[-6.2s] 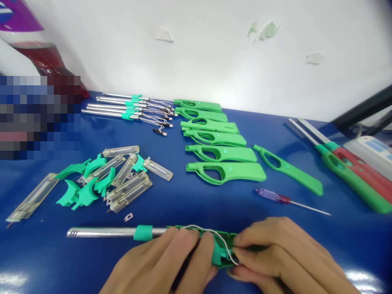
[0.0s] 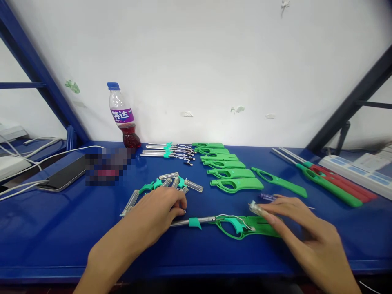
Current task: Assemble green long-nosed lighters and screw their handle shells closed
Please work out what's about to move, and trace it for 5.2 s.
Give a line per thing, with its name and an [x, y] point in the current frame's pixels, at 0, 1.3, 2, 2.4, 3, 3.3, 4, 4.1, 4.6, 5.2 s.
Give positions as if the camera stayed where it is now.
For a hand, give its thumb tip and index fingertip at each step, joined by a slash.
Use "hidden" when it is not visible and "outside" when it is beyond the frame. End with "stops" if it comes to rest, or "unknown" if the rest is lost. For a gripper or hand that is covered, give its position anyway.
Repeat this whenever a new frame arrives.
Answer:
clear plastic fuel tank: [258, 210] [256, 214] [255, 216] [255, 215] [253, 224] [255, 225] [258, 225] [257, 227] [257, 226] [257, 224]
left hand: [178, 207]/[183, 213] [188, 203]/[188, 209] [191, 200]/[191, 205] [200, 196]/[204, 200] [236, 214]/[247, 220] [241, 214]/[250, 224] [241, 214]/[250, 223] [240, 214]/[250, 223] [237, 213]/[248, 222] [230, 215]/[233, 233]
right hand: [265, 215]/[259, 210] [262, 220]/[257, 215] [263, 220]/[256, 217] [261, 220]/[254, 214] [259, 227]/[251, 220] [260, 229]/[250, 222] [263, 228]/[254, 221] [262, 231]/[253, 223] [262, 231]/[253, 221] [261, 226]/[255, 221]

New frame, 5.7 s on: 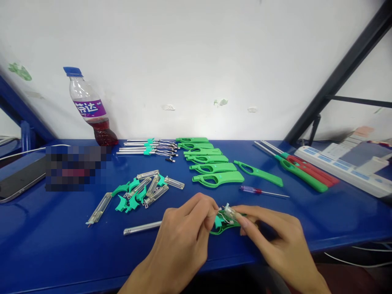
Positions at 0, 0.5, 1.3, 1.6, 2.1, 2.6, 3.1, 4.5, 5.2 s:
open green lighter with metal nozzle: [218, 224] [218, 224] [218, 224] [218, 224] [218, 224] [218, 224] [213, 220] [208, 225] [210, 225]
clear plastic fuel tank: [233, 215] [232, 216] [232, 218] [231, 220] [235, 230] [234, 232] [258, 197] [249, 221] [247, 222]
left hand: [205, 211]/[206, 230] [208, 214]/[209, 233] [210, 216]/[217, 229] [206, 217]/[214, 234] [204, 222]/[216, 251] [201, 221]/[216, 242] [199, 208]/[207, 205] [185, 211]/[194, 221] [187, 211]/[198, 221]
right hand: [238, 217]/[231, 214] [238, 219]/[229, 213] [237, 222]/[230, 216] [236, 225]/[229, 216] [234, 238]/[221, 219] [230, 238]/[217, 219] [256, 199]/[250, 212] [233, 220]/[238, 232] [234, 220]/[236, 230]

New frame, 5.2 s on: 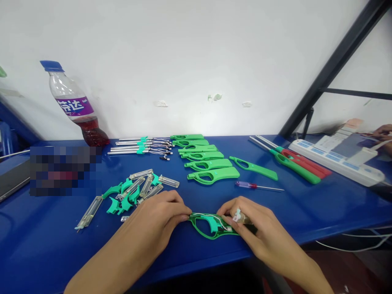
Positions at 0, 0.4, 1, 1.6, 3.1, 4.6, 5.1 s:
clear plastic fuel tank: [242, 218] [241, 218] [241, 218] [248, 214] [240, 239] [232, 218] [238, 222]
right hand: [229, 217]/[231, 227] [230, 216]/[231, 227] [231, 216]/[231, 227] [223, 221]/[242, 230] [230, 222]/[228, 232] [235, 209]/[220, 214] [234, 209]/[232, 223]

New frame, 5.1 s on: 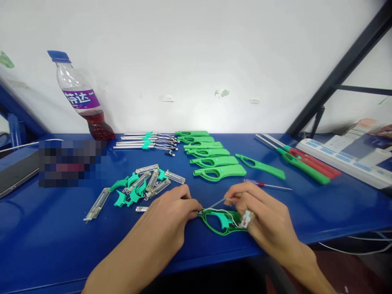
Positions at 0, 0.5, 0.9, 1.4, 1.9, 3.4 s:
open green lighter with metal nozzle: [214, 220] [216, 219] [216, 219] [216, 219] [217, 219] [226, 222]
clear plastic fuel tank: [247, 219] [244, 201] [240, 201] [238, 204] [249, 226] [250, 209]
left hand: [189, 208]/[204, 214] [185, 209]/[206, 213] [187, 208]/[208, 213] [184, 212]/[210, 213] [203, 207]/[214, 207] [221, 211]/[229, 214]
right hand: [243, 206]/[241, 220] [241, 199]/[232, 204] [240, 199]/[228, 203] [240, 201]/[228, 205] [239, 209]/[246, 230] [246, 208]/[242, 208]

